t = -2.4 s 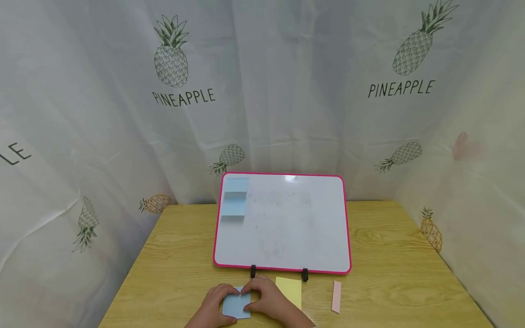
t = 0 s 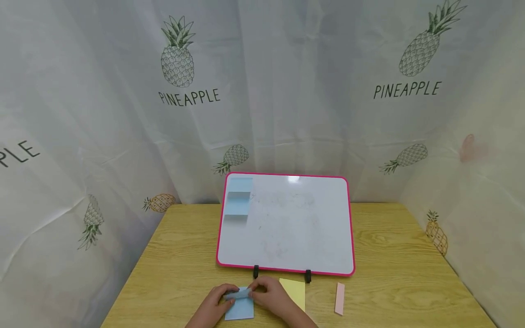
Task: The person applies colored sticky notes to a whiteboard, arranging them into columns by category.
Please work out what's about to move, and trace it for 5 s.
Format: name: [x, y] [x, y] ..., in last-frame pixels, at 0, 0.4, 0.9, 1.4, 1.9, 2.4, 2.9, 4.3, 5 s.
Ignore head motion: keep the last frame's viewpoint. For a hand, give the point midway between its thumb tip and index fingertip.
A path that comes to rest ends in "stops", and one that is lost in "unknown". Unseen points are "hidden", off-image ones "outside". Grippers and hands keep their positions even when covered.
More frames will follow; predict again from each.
blue sticky note: [237, 294] [237, 291] [239, 288] [240, 286] [241, 287] [243, 285] [244, 284] [246, 279] [247, 274]
right hand: [248, 298] [248, 293] [250, 291] [251, 290] [249, 292] [250, 289] [251, 287] [254, 279] [256, 276]

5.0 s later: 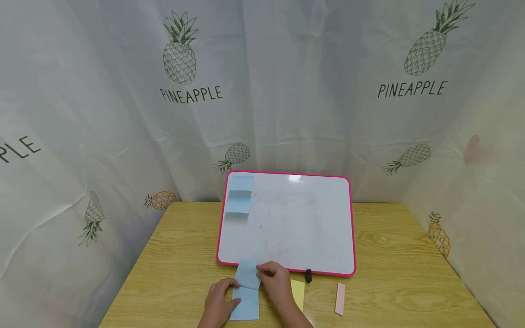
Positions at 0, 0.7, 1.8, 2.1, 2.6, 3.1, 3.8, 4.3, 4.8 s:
blue sticky note: [248, 273] [249, 270] [245, 241] [240, 236] [234, 228] [234, 230] stops
left hand: [240, 299] [240, 298] [235, 289] [228, 269] [218, 251] [223, 239] [230, 237] stops
right hand: [256, 275] [258, 270] [255, 243] [251, 241] [241, 241] [239, 242] [239, 243] [238, 238] [235, 234]

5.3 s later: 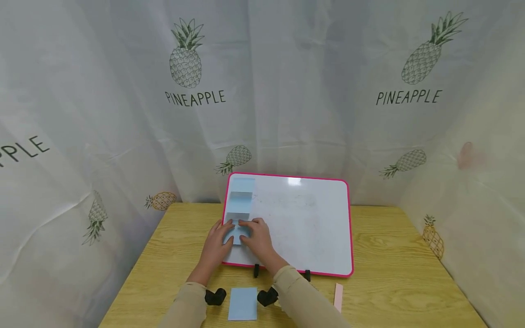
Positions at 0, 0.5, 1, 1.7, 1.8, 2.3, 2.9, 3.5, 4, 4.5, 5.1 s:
left hand: [233, 234] [231, 235] [230, 236] [241, 238] [245, 240] [266, 257] [282, 290] [279, 309] stops
right hand: [239, 233] [245, 233] [249, 235] [259, 243] [262, 245] [277, 262] [288, 291] [284, 311] stops

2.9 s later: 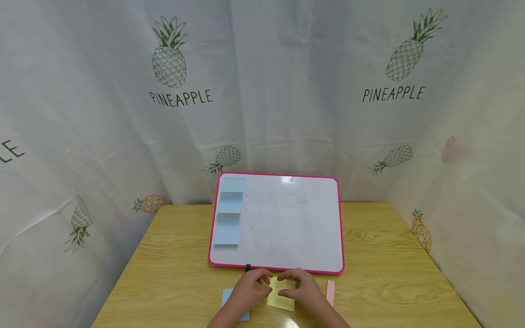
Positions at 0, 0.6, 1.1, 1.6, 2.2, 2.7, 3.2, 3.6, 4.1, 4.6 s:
yellow sticky note pad: [281, 294] [276, 298] [276, 298] [276, 296] [276, 296] [276, 295] [276, 297] [274, 297] [274, 300] [273, 303]
left hand: [274, 290] [271, 309] [270, 310] [270, 309] [270, 308] [270, 308] [269, 309] [269, 310] [268, 303] [267, 304]
right hand: [280, 290] [276, 310] [277, 310] [277, 308] [277, 311] [277, 311] [274, 310] [273, 311] [279, 309] [281, 308]

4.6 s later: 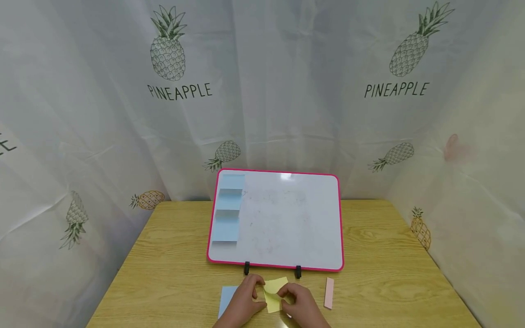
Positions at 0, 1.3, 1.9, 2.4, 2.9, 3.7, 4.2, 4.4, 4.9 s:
yellow sticky note: [275, 291] [276, 286] [277, 281] [276, 277] [278, 275] [279, 271] [279, 269] [282, 263] [286, 246]
right hand: [281, 305] [287, 291] [286, 288] [284, 284] [286, 277] [288, 273] [289, 269] [292, 264] [296, 246]

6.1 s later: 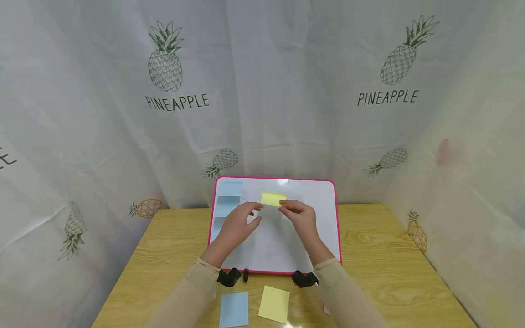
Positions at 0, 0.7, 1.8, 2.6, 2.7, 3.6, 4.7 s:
left hand: [263, 215] [260, 195] [263, 196] unknown
right hand: [281, 208] [275, 200] [274, 200] [269, 194] [269, 194] [278, 194] [280, 217]

